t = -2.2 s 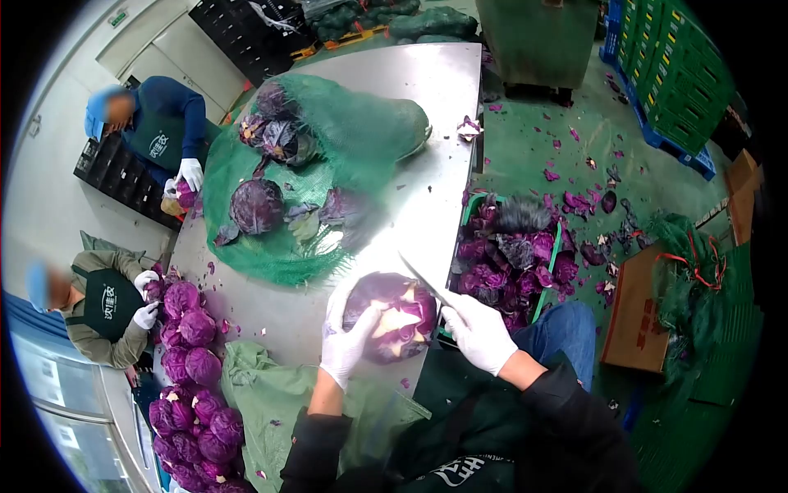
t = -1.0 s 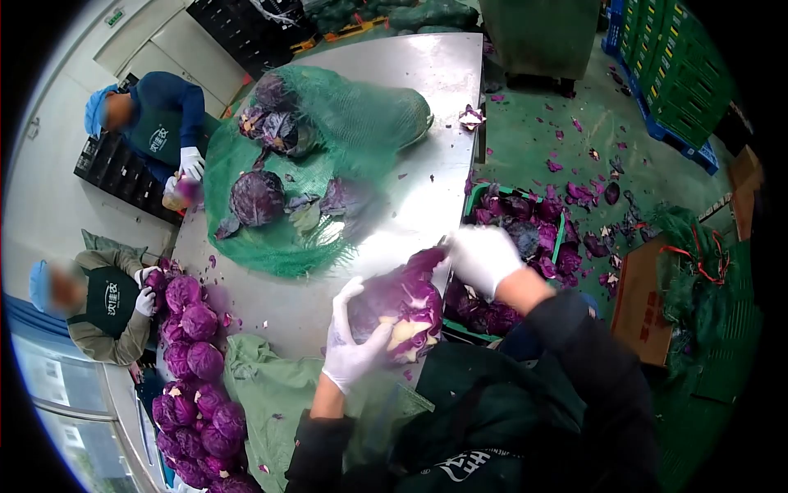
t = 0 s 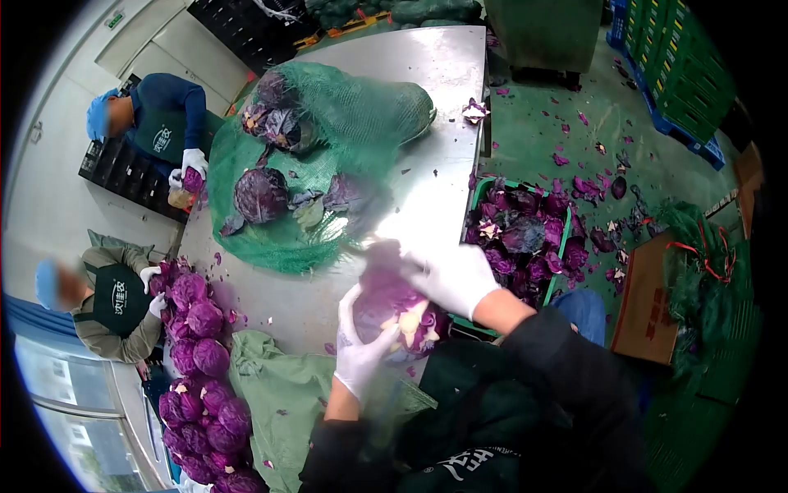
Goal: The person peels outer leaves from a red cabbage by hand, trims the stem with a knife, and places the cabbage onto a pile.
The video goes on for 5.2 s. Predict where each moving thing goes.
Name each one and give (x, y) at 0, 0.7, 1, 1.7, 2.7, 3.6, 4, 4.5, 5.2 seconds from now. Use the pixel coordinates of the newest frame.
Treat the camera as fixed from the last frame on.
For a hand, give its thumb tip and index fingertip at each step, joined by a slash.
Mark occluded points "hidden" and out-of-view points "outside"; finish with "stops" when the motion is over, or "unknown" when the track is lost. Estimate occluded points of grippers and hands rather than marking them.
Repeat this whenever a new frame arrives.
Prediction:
red cabbage: (394, 314) (388, 312) (390, 314) (385, 315) (365, 324) (364, 317) (379, 287) (384, 289) (379, 296)
knife: hidden hidden hidden (417, 287) (453, 224) (412, 291) (417, 246) (422, 259) (403, 265)
left hand: (391, 324)/(364, 285) (393, 337)/(343, 314) (395, 337)/(350, 311) (402, 339)/(349, 312) (389, 358)/(353, 296) (379, 325)/(333, 303) (415, 310)/(336, 272) (416, 310)/(341, 275) (405, 330)/(347, 279)
right hand: (406, 277)/(415, 259) (428, 326)/(437, 288) (445, 293)/(440, 273) (431, 305)/(437, 291) (459, 247)/(461, 241) (417, 303)/(418, 280) (434, 270)/(429, 244) (433, 278)/(429, 248) (405, 283)/(407, 256)

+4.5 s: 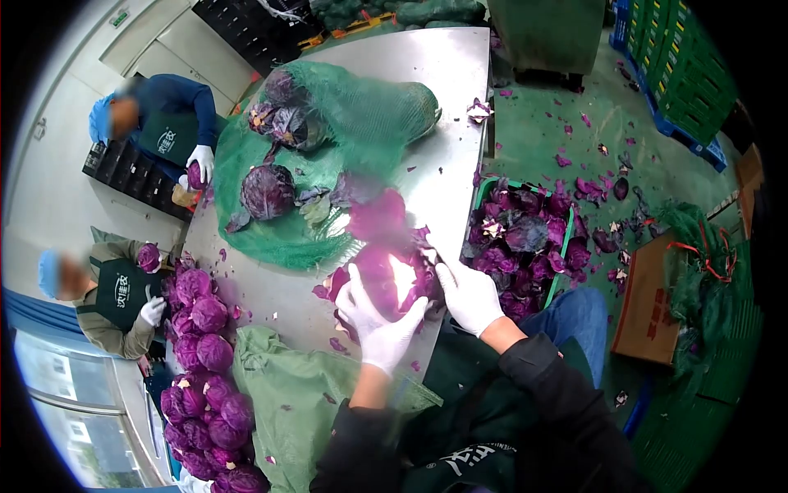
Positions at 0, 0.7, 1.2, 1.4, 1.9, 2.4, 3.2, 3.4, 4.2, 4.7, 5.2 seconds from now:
red cabbage: (392, 281) (386, 288) (383, 296) (386, 291) (398, 297) (402, 303) (387, 289) (402, 288) (388, 259) (397, 280) (404, 272)
knife: (428, 253) (410, 258) (396, 261) (445, 187) (404, 241) (416, 239) (419, 269) (426, 236) (433, 262) (423, 246) (422, 284)
left hand: (422, 302)/(349, 267) (411, 323)/(355, 271) (415, 327)/(361, 270) (416, 331)/(367, 272) (406, 336)/(362, 277) (402, 341)/(363, 285) (354, 262)/(354, 265) (365, 277)/(359, 273) (421, 283)/(370, 227) (417, 313)/(363, 257) (420, 307)/(368, 250)
right hand: (439, 270)/(436, 241) (412, 274)/(414, 248) (420, 271)/(427, 261) (457, 207)/(461, 207) (412, 255)/(428, 245) (402, 269)/(422, 235) (405, 297)/(423, 245) (422, 268)/(429, 239) (434, 284)/(436, 259) (439, 277)/(434, 254) (432, 298)/(436, 253)

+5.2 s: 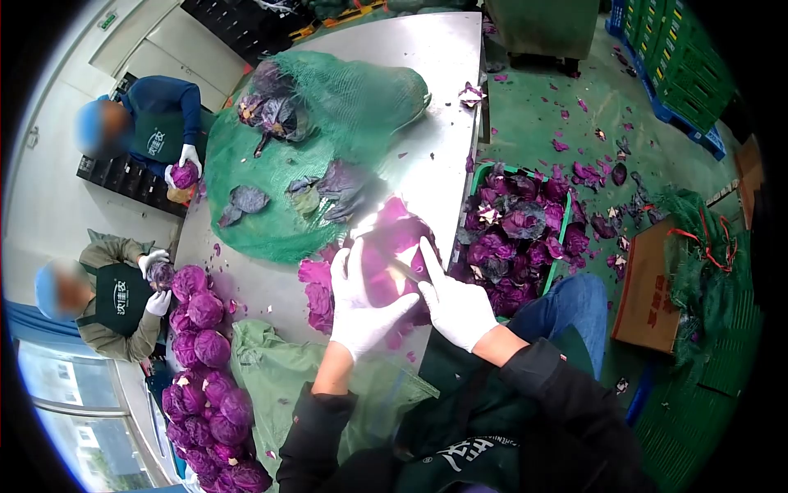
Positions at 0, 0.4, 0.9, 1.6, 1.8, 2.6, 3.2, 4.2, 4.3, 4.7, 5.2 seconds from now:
red cabbage: (394, 263) (396, 271) (393, 260) (387, 276) (388, 285) (380, 292) (373, 304) (369, 287) (386, 280) (382, 280) (372, 269)
knife: (412, 275) (421, 205) (409, 266) (403, 230) (427, 204) (375, 231) (368, 233) (469, 145) (448, 221) (449, 232) (399, 285)
bunch of loose cabbage leaves: (367, 246) (367, 246) (367, 246) (367, 246) (367, 246) (367, 246) (367, 246) (442, 205) (503, 221) stops
left hand: (412, 298)/(356, 241) (414, 300)/(356, 253) (408, 293)/(353, 246) (409, 298)/(350, 254) (406, 310)/(350, 265) (410, 321)/(375, 261) (387, 324)/(339, 284) (351, 292)/(336, 268) (371, 284)/(354, 261) (358, 283)/(354, 265) (341, 271)/(357, 257)
right hand: (424, 288)/(426, 242) (436, 239)/(434, 234) (418, 279)/(416, 233) (414, 242)/(420, 223) (428, 223)/(437, 216) (385, 242)/(390, 220) (377, 263)/(386, 230) (473, 173)/(480, 148) (426, 242)/(424, 210) (463, 244)/(451, 236) (396, 294)/(385, 272)

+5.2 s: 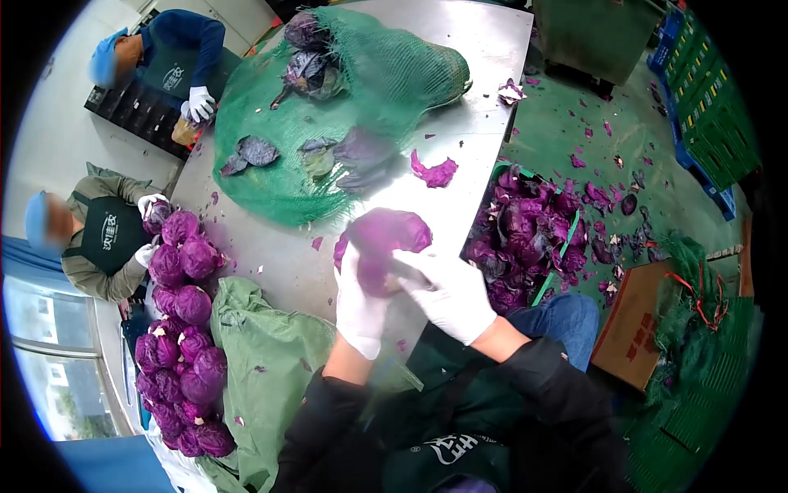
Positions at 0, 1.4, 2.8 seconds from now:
red cabbage: (384, 250) (384, 292) (378, 301)
knife: (412, 274) (460, 244) (460, 257)
left hand: (351, 247)/(367, 233) (331, 301)/(357, 266) (379, 351)/(330, 261)
right hand: (407, 282)/(400, 257) (434, 294)/(448, 234) (449, 255)/(446, 277)

